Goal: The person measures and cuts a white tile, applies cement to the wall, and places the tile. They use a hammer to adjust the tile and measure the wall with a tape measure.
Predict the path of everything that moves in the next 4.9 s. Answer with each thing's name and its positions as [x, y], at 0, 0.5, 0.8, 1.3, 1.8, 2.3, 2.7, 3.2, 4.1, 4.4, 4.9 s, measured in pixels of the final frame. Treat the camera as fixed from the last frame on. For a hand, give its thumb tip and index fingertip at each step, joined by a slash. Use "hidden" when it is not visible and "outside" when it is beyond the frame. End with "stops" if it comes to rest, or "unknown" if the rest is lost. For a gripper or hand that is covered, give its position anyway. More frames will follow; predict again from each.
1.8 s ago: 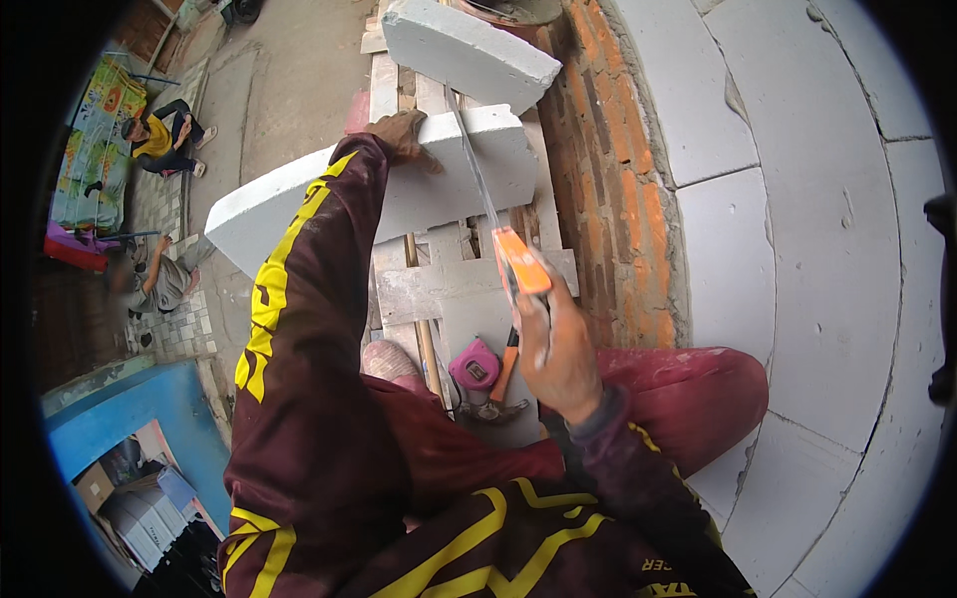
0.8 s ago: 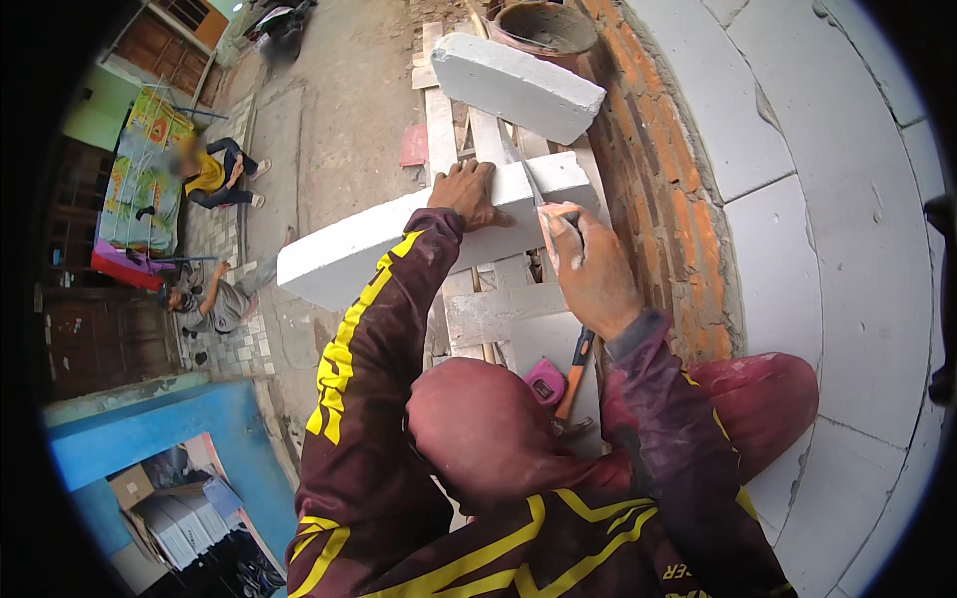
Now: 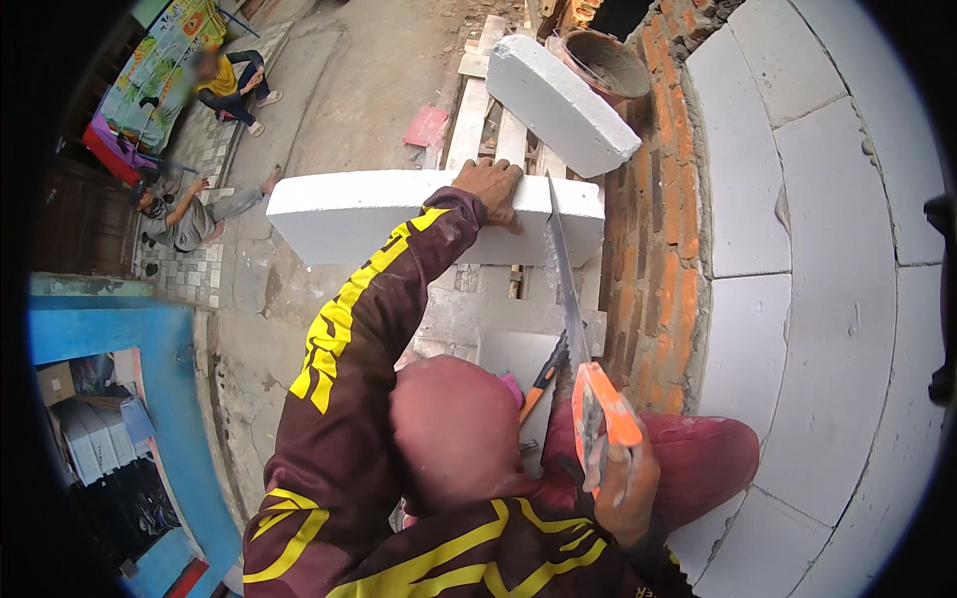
hand saw with orange handle: [580, 356] [576, 333] [573, 351] [573, 372] [580, 382] [590, 414] [574, 332] [571, 332] [562, 294] [574, 362] [571, 342]
long white block: [410, 214] [408, 219] [408, 221] [411, 231] [409, 233] [413, 228] [416, 221] [415, 228] stops
left hand: [512, 236]/[508, 178] [515, 239]/[513, 184] [516, 240]/[512, 183] [513, 253]/[512, 198] [509, 256]/[508, 197] [507, 254]/[505, 192] [509, 251]/[508, 191] [512, 257]/[509, 196] [517, 255]/[510, 195] [513, 257]/[512, 204] [515, 254]/[514, 203]
right hand: [614, 431]/[622, 385] [610, 383]/[605, 357] [600, 415]/[597, 389] [598, 453]/[602, 416] [590, 471]/[609, 427] [592, 477]/[615, 433] [574, 376]/[587, 349] [575, 384]/[584, 360] [563, 314]/[566, 314] [594, 397]/[593, 379] [585, 375]/[585, 361]

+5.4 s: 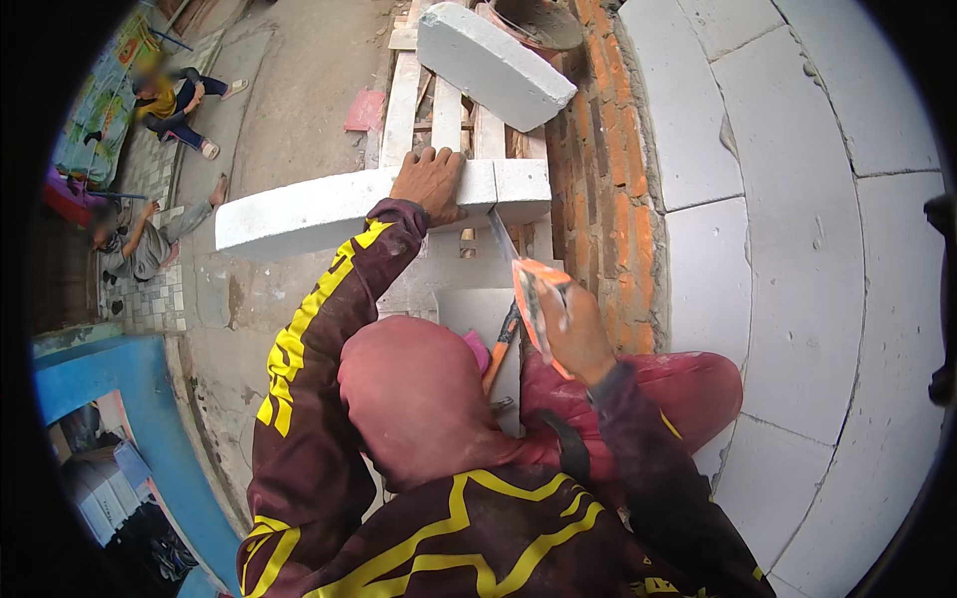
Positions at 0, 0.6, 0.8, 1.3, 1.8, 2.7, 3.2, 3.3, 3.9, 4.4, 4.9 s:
hand saw with orange handle: [522, 274] [507, 236] [542, 339] [548, 331] [510, 255] [516, 286] [513, 277] [542, 331] [537, 311] [531, 302] [528, 312]
left hand: [460, 215]/[454, 162] [461, 213]/[453, 157] [459, 215]/[452, 162] [455, 219]/[448, 160] [497, 220]/[492, 159] [502, 208]/[491, 153] [498, 210]/[485, 151] [497, 212]/[483, 153] [490, 212]/[479, 155] [497, 214]/[485, 153] [500, 217]/[487, 161]
right hand: [536, 289]/[535, 291] [497, 230]/[504, 252] [567, 410]/[564, 378] [558, 385]/[556, 361] [509, 243]/[512, 264] [523, 304]/[532, 301] [513, 299]/[526, 298] [544, 376]/[547, 360] [544, 343]/[543, 316] [539, 331]/[539, 316] [547, 323]/[539, 308]

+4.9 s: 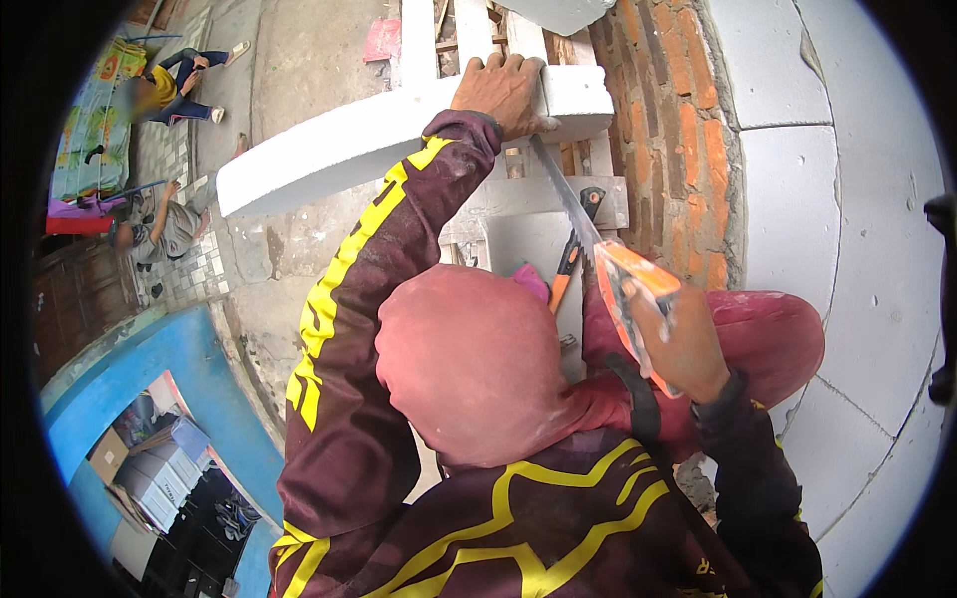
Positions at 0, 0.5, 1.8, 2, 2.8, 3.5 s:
hand saw with orange handle: [601, 251] [605, 254] [633, 31] [541, 9] [558, 39] [558, 39]
long white block: [377, 141] [378, 138] [375, 138] [378, 137] [388, 130] [398, 122]
small white block offcut: [577, 100] [577, 100] [577, 100] [577, 100] [574, 90] outside
left hand: [550, 130]/[528, 67] [554, 127]/[531, 64] [551, 127]/[525, 72] [547, 127]/[528, 73] [541, 149]/[518, 69] [552, 171]/[552, 111]
right hand: [623, 263]/[610, 241] [636, 273]/[628, 272] [742, 107]/[727, 54] [636, 66]/[608, 35] [577, 128]/[581, 67] [472, 37]/outside

